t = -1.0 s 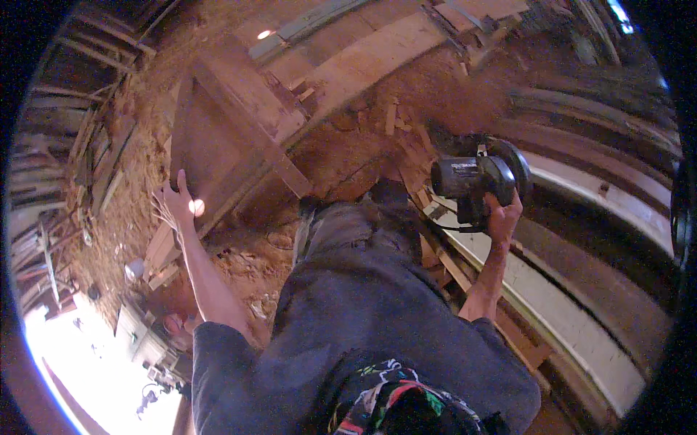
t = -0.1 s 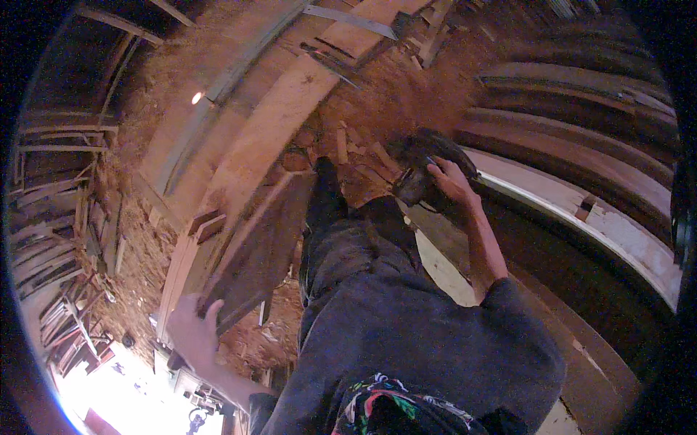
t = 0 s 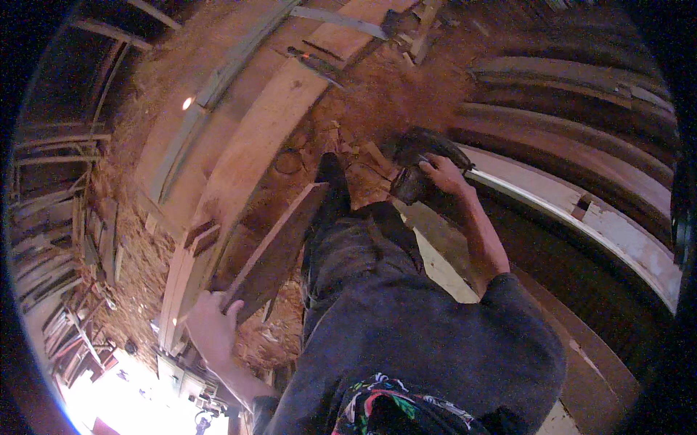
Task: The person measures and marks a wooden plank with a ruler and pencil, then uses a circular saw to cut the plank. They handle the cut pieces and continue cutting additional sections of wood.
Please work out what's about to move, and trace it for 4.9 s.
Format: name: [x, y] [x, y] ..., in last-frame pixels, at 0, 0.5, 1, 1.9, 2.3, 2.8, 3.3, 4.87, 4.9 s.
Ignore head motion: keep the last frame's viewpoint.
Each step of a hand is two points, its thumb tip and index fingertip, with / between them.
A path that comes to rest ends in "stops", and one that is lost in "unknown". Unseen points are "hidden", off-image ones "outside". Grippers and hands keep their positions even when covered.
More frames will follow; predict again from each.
black circular saw: [429, 165] [442, 117] [468, 74] [467, 46] [467, 47] [459, 56] [459, 56] hidden hidden
dark wooden board offcut: [274, 252] [305, 191] [344, 170] [396, 81] [415, 71] [449, 82] [479, 23] hidden hidden
metal try square with dark handle: [343, 22] [343, 22] [343, 22] [343, 22] [343, 22] [343, 22] [343, 22] [343, 22] [328, 31]
left hand: [235, 307]/[218, 300] [288, 247]/[275, 230] [340, 207]/[326, 198] [439, 100]/[425, 97] [457, 75]/[444, 72] [467, 93]/[458, 89] [483, 34]/[471, 28] [420, 175]/[414, 181] [418, 177]/[413, 183]
right hand: [420, 163]/[425, 156] [429, 119]/[434, 115] [452, 80]/[454, 78] [457, 43]/[459, 42] [462, 44]/[463, 44] [470, 66]/[468, 67] [486, 50]/[490, 44] [400, 53]/[400, 56] [378, 56]/[377, 56]

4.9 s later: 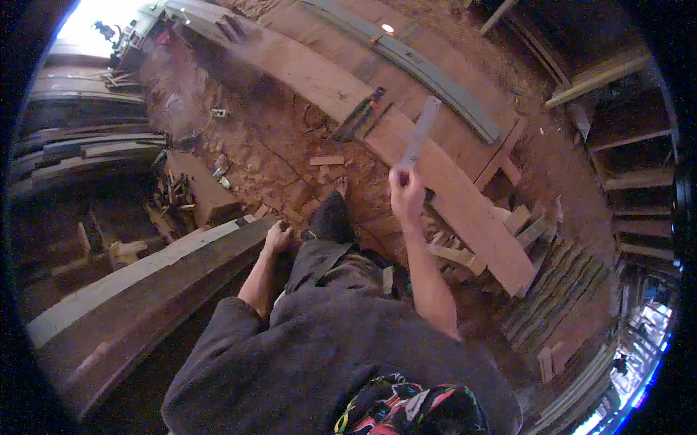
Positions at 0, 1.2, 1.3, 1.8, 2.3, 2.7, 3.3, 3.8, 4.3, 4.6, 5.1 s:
metal try square with dark handle: [418, 137] hidden hidden hidden hidden [181, 111] [155, 183] [162, 184] [156, 181] stops
left hand: [292, 230]/[288, 226] [260, 204]/[260, 207] [256, 199]/[256, 201] [205, 168]/[206, 171] [201, 187]/[204, 192] [188, 172]/[192, 184] [199, 173]/[196, 188] [195, 169]/[193, 184] [195, 168]/[193, 182] [196, 166]/[195, 179] [104, 240]/[105, 254]
right hand: [392, 182]/[394, 182] [410, 141]/[422, 124] [399, 138]/[410, 121] [326, 107]/[334, 91] [277, 99]/[283, 85] [202, 107]/[204, 95] [171, 167]/[165, 169] [181, 165]/[176, 170] [176, 178]/[172, 179] [170, 166]/[172, 165] [94, 226]/[100, 227]

